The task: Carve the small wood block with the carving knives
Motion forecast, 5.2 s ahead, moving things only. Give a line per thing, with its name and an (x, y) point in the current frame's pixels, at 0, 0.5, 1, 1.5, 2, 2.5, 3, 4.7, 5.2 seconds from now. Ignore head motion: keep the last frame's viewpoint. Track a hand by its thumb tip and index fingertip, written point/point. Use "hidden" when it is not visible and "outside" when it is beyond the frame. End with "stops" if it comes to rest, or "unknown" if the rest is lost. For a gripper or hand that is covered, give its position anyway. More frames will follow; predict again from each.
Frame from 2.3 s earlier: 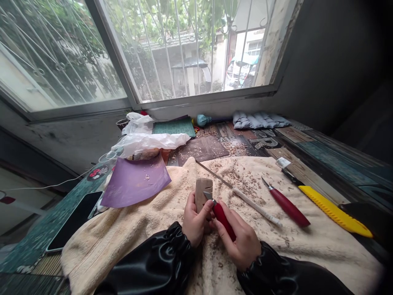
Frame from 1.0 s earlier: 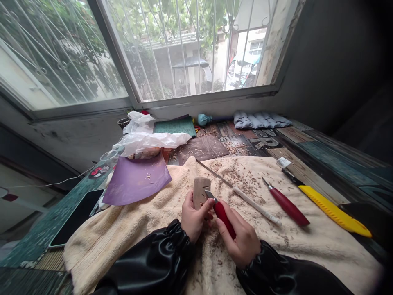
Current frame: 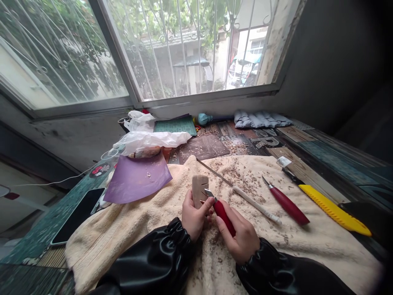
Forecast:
red-handled carving knife: (222, 215) (223, 214) (223, 214) (223, 214) (225, 210) (222, 213) (223, 213) (227, 210) (228, 207)
right hand: (221, 219)/(218, 199) (221, 218)/(219, 198) (222, 218)/(219, 198) (221, 218)/(218, 199) (223, 214)/(223, 195) (221, 217)/(218, 199) (222, 217)/(219, 197) (224, 213)/(222, 197) (222, 212)/(227, 195)

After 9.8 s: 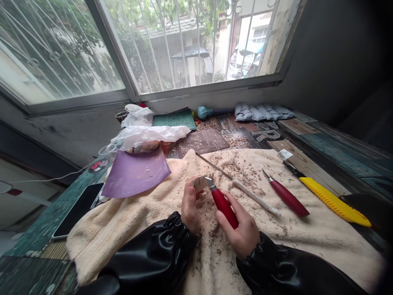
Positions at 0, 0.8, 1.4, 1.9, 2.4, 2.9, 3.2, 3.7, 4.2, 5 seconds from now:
red-handled carving knife: (223, 206) (224, 206) (229, 199) (231, 196) (231, 197) (235, 192) (236, 190) (237, 189) (238, 184) (237, 185)
left hand: (192, 187)/(199, 178) (192, 187)/(200, 180) (185, 185)/(190, 179) (185, 185)/(190, 179) (185, 185)/(191, 179) (188, 185)/(195, 181) (188, 185)/(196, 182) (190, 186)/(198, 182) stops
right hand: (220, 211)/(221, 191) (222, 211)/(222, 192) (226, 203)/(232, 194) (231, 200)/(241, 194) (230, 202)/(240, 194) (233, 198)/(246, 188) (234, 195)/(247, 186) (236, 192)/(250, 180) (239, 188)/(250, 176) (241, 188)/(246, 181)

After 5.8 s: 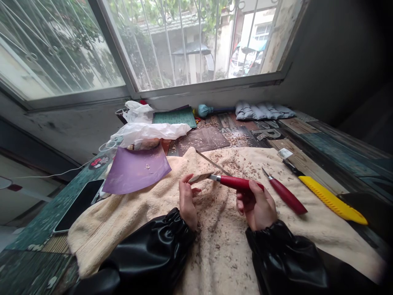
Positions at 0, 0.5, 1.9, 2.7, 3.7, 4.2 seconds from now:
small notched wood block: (203, 177) (224, 148) (205, 171) (200, 172) (202, 174) (204, 174)
red-handled carving knife: (238, 184) (232, 176) (220, 189) (226, 187) (223, 192) (224, 190)
left hand: (187, 183)/(193, 176) (187, 182)/(194, 177) (202, 185)/(184, 168) (204, 185)/(209, 193) (202, 184)/(204, 198) (204, 185)/(207, 198)
right hand: (252, 180)/(246, 183) (238, 187)/(241, 179) (225, 198)/(231, 200) (231, 190)/(231, 187) (223, 196)/(224, 191) (224, 194)/(226, 188)

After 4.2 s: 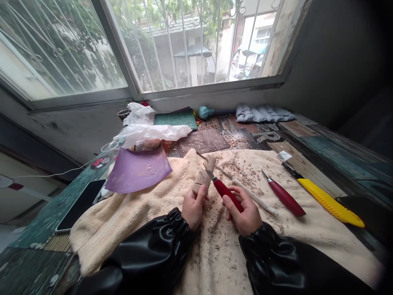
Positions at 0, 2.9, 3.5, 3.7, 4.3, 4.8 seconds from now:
small notched wood block: (204, 175) (211, 190) (213, 191) (213, 193) stops
red-handled carving knife: (224, 192) hidden (249, 184) (245, 186) stops
left hand: (205, 187)/(208, 199) (213, 195)/(213, 189) (212, 193)/(213, 190) (213, 194)/(215, 191) (216, 198)/(218, 194) (216, 198)/(217, 194)

